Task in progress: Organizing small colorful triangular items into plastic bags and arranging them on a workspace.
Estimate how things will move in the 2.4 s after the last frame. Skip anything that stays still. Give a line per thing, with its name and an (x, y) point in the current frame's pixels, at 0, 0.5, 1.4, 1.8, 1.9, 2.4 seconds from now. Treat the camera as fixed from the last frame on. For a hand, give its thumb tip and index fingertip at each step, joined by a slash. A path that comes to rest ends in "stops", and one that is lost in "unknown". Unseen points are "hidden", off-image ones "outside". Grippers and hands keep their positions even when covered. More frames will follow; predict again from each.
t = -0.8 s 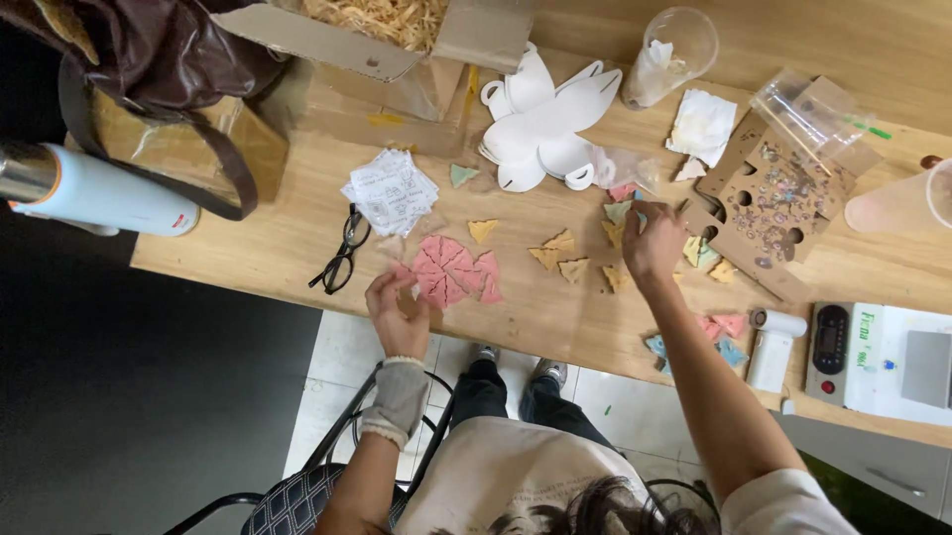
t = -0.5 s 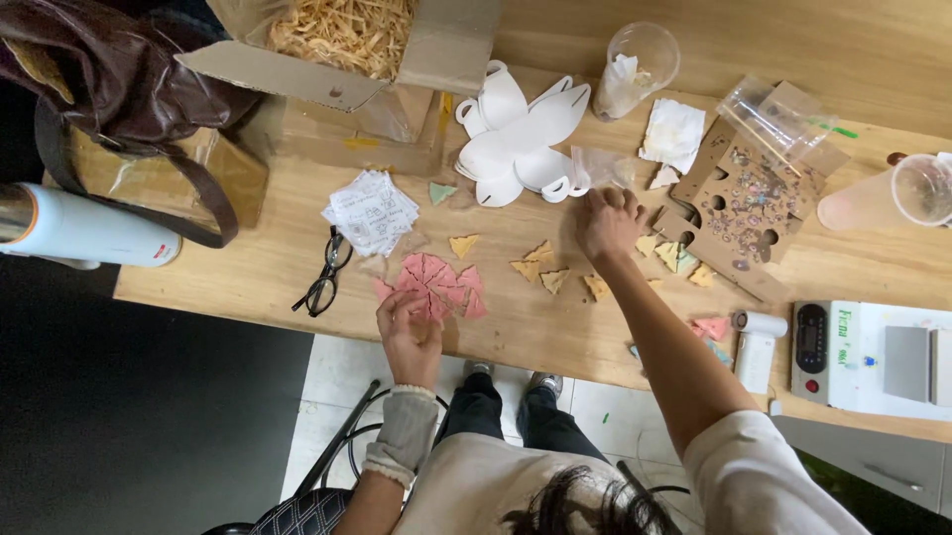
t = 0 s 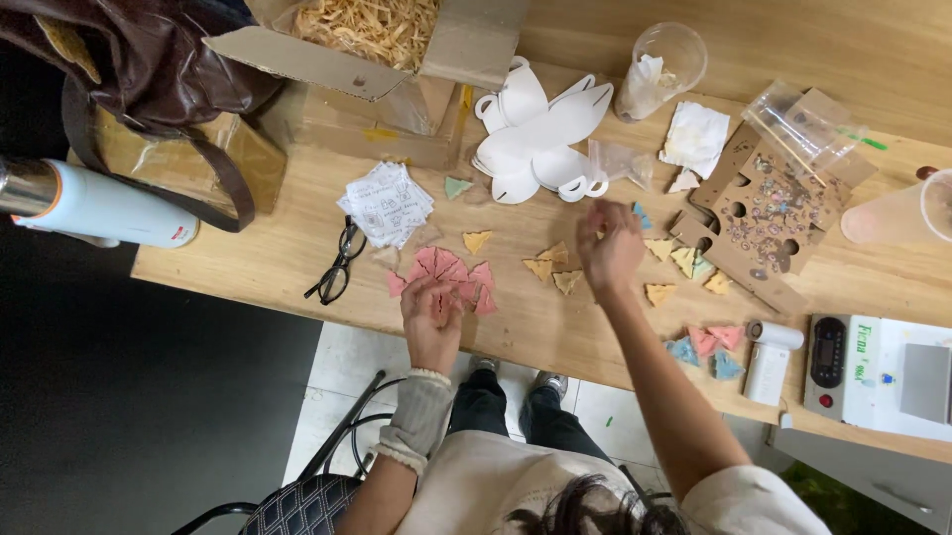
pink triangular piece: (599, 230) (559, 250) (496, 281) (496, 281) (496, 281) hidden
yellow triangular piece: (476, 241) (476, 241) (476, 241) (476, 241) (476, 241) (522, 233)
yellow triangular piece: (555, 253) (555, 253) (555, 253) (555, 253) (555, 253) (548, 277)
left hand: (455, 302)/(449, 288) (505, 304)/(506, 267) (565, 288)/(572, 275) (560, 307)/(569, 294) (557, 310)/(568, 294) (522, 250)/(523, 222)
right hand: (581, 223)/(587, 218) (551, 287)/(550, 269) (654, 260)/(657, 234) (639, 264)/(647, 244) (615, 262)/(626, 238) (557, 288)/(554, 271)

